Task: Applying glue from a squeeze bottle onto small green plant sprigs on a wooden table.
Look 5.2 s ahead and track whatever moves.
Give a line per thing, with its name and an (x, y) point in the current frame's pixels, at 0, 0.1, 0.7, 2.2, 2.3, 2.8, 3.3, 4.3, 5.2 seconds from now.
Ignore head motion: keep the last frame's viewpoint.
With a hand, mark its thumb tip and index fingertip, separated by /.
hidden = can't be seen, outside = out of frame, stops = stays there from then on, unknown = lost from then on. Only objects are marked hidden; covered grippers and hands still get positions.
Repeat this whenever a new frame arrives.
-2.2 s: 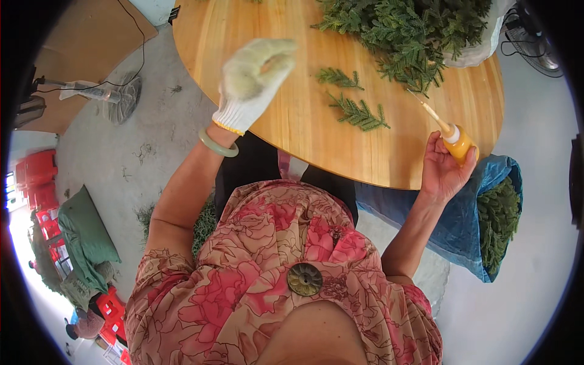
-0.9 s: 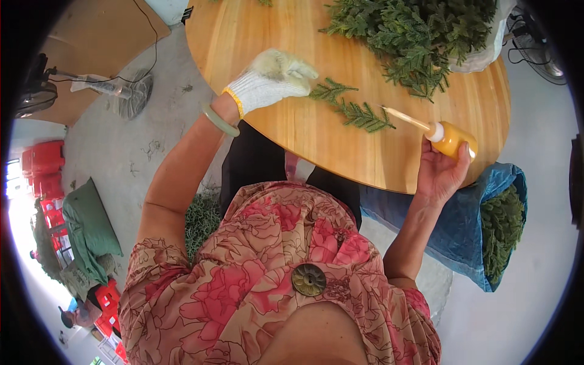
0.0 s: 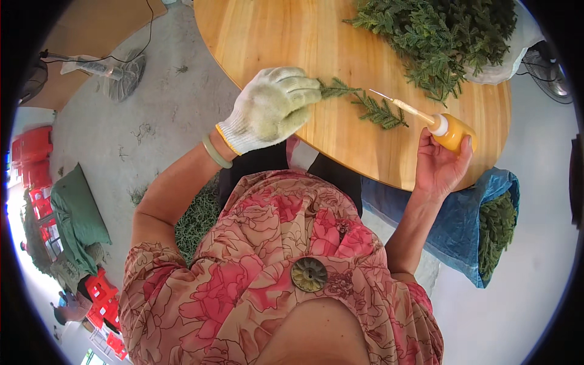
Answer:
orange squeeze glue bottle: (451, 131) (450, 133) (446, 132) (453, 135) (453, 135) (454, 130) (450, 128) (425, 103) (427, 105)
left hand: (305, 114)/(317, 95) (313, 120)/(323, 90) (327, 151)/(330, 98) (326, 149)/(331, 99) (324, 150)/(331, 97) (324, 148)/(319, 79) (326, 152)/(330, 100) stops
right hand: (469, 139)/(457, 122) (468, 139)/(457, 122) (461, 138)/(454, 121) (469, 141)/(460, 124) (469, 141)/(460, 124) (472, 137)/(460, 119) (466, 132)/(457, 116) (425, 102)/(441, 92) (426, 101)/(442, 95)

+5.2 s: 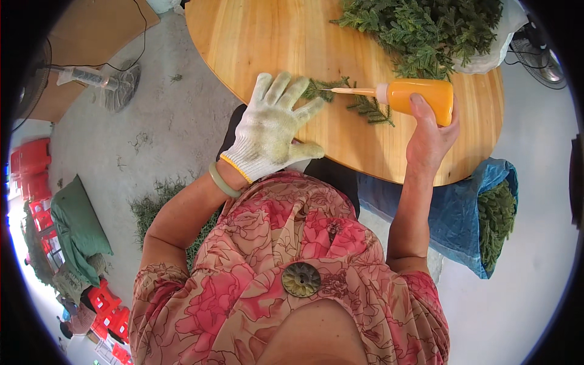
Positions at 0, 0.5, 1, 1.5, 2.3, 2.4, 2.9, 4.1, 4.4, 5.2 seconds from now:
orange squeeze glue bottle: (415, 97) (420, 99) (415, 95) (425, 92) (440, 73) (442, 72) (428, 53) (445, 55) (477, 90) (479, 136)
small green plant sprig: (320, 89) (323, 89) (322, 89) (324, 88) (322, 88) (321, 87) (322, 88) (327, 85) (307, 72) outside
left hand: (321, 149)/(320, 98) (321, 150)/(320, 98) (320, 149)/(321, 100) (319, 149)/(320, 99) (318, 150)/(319, 101) (317, 150)/(319, 101) (315, 149)/(318, 102) (316, 149)/(318, 99) (306, 132)/(301, 86) (312, 62)/(317, 46)
right hand: (414, 92)/(429, 85) (416, 95)/(434, 88) (408, 91)/(431, 82) (419, 89)/(440, 79) (439, 68)/(449, 59) (446, 68)/(450, 58) (432, 45)/(430, 41) (451, 48)/(450, 43) (486, 90)/(480, 76) (492, 141)/(485, 128)

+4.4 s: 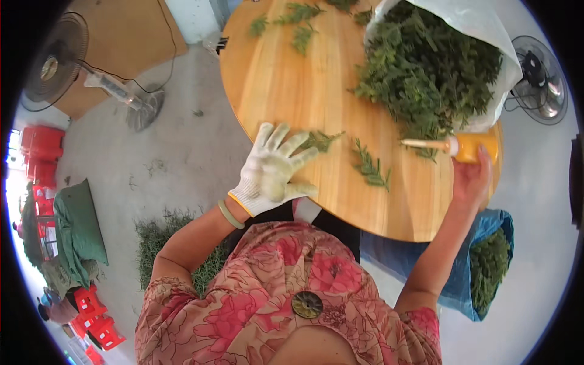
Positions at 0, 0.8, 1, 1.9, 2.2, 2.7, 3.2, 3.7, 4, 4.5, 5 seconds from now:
orange squeeze glue bottle: (471, 148) (472, 191) (465, 192) (449, 193) (446, 202) (432, 198) (430, 198) (435, 207) (439, 213) (437, 216) (438, 223)
small green plant sprig: (319, 141) (302, 46) stops
left hand: (314, 191)/(313, 149) (324, 129)/(330, 114) (355, 154)/(362, 143) (364, 175)/(370, 151) (363, 174)/(370, 146) unknown
right hand: (479, 148)/(475, 134) (484, 194)/(479, 183) (477, 196)/(471, 183) (460, 194)/(455, 184) (453, 203)/(452, 194) (435, 198)/(442, 193) (431, 198)/(442, 193) (434, 206)/(448, 201) (439, 213)/(451, 210) (434, 217)/(449, 213) (431, 223)/(450, 218)

